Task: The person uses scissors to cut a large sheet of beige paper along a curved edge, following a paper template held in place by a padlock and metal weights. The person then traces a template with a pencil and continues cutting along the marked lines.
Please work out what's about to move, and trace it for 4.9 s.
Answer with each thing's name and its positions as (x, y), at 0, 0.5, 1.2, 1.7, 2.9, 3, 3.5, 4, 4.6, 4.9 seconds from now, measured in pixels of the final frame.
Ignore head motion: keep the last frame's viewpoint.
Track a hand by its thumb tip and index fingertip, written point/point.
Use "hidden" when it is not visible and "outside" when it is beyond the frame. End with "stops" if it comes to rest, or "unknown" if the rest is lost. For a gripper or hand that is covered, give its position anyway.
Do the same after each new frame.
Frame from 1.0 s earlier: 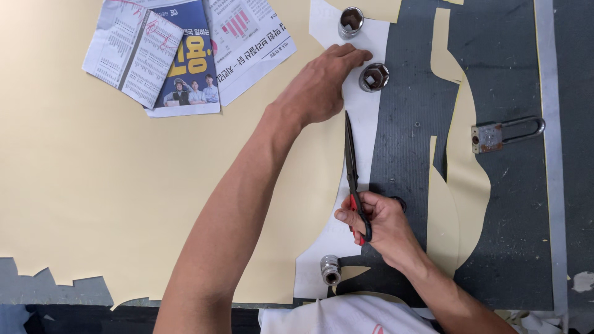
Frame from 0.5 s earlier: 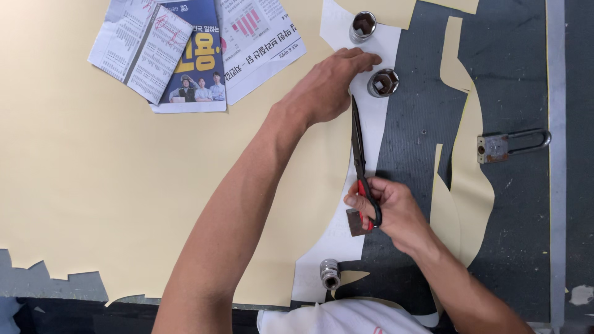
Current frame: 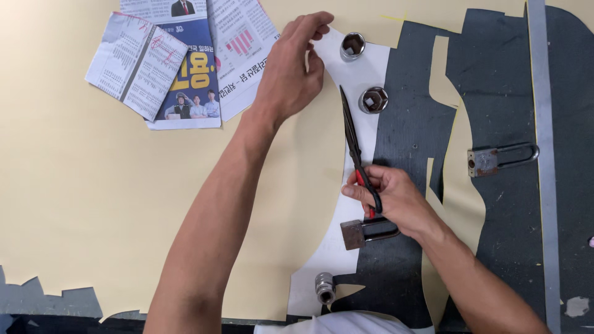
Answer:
black scissors with red and black handles: (355, 154) (361, 134) (357, 119) (357, 106) (297, 117) (288, 117) (281, 114) (290, 98) (294, 77) (306, 168)
left hand: (307, 55)/(329, 17) (301, 50)/(330, 21) (293, 50)/(325, 23) (295, 48)/(326, 25) (372, 72)/(358, 31) (372, 69)/(358, 31) (372, 72)/(360, 28) (375, 66)/(360, 26) (381, 62)/(363, 21) (358, 66)/(348, 10)
right hand: (346, 190)/(349, 190) (354, 178)/(358, 173) (361, 162)/(365, 156) (369, 150)/(373, 143) (302, 143)/(313, 148) (289, 141)/(310, 155) (281, 138)/(303, 157) (284, 119)/(304, 134) (285, 101)/(302, 110) (313, 183)/(320, 180)

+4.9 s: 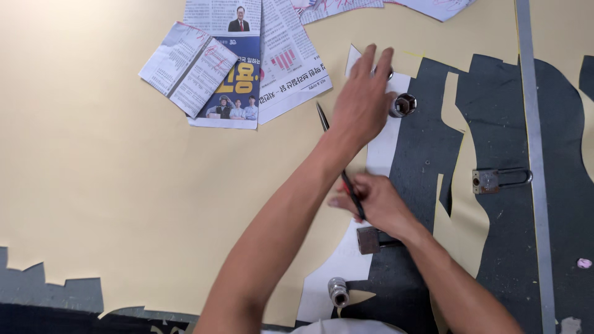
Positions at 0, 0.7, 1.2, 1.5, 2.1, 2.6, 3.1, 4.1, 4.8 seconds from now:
black scissors with red and black handles: (342, 172) (376, 189) (402, 205) (425, 227) (493, 228) (503, 234) stops
rusty brown padlock: (373, 239) (373, 239) (373, 239) (373, 239) (373, 239) (373, 239) (373, 239) (397, 244) (446, 195)
narrow chrome socket weight: (339, 292) (339, 292) (339, 292) (339, 292) (339, 292) (339, 292) (334, 305) (457, 192) (457, 192)
chrome hex socket weight: (389, 73) (389, 73) (389, 73) (389, 73) (389, 73) (389, 73) (389, 73) (389, 73) (434, 100)
long beige paper offcut strip: (467, 204) (467, 204) (467, 204) (467, 204) (502, 242) (532, 243) (532, 253) stops
silver long-shackle padlock: (497, 179) (497, 179) (497, 179) (497, 179) (530, 217) (553, 207) stops
left hand: (386, 95)/(385, 50) (279, 228)/(281, 214) (278, 232)/(287, 219) (289, 238)/(297, 225) (283, 239)/(292, 227) (283, 249)/(289, 237) (280, 252)/(285, 241) (356, 189)/(349, 163) (445, 125)/(448, 115)
right hand: (337, 193)/(341, 192) (366, 224)/(372, 219) (388, 244)/(400, 236) (413, 265)/(421, 256) (465, 254)/(471, 252) (473, 266)/(519, 250) outside/(322, 322) (372, 264)/(371, 249) (417, 200)/(426, 186)

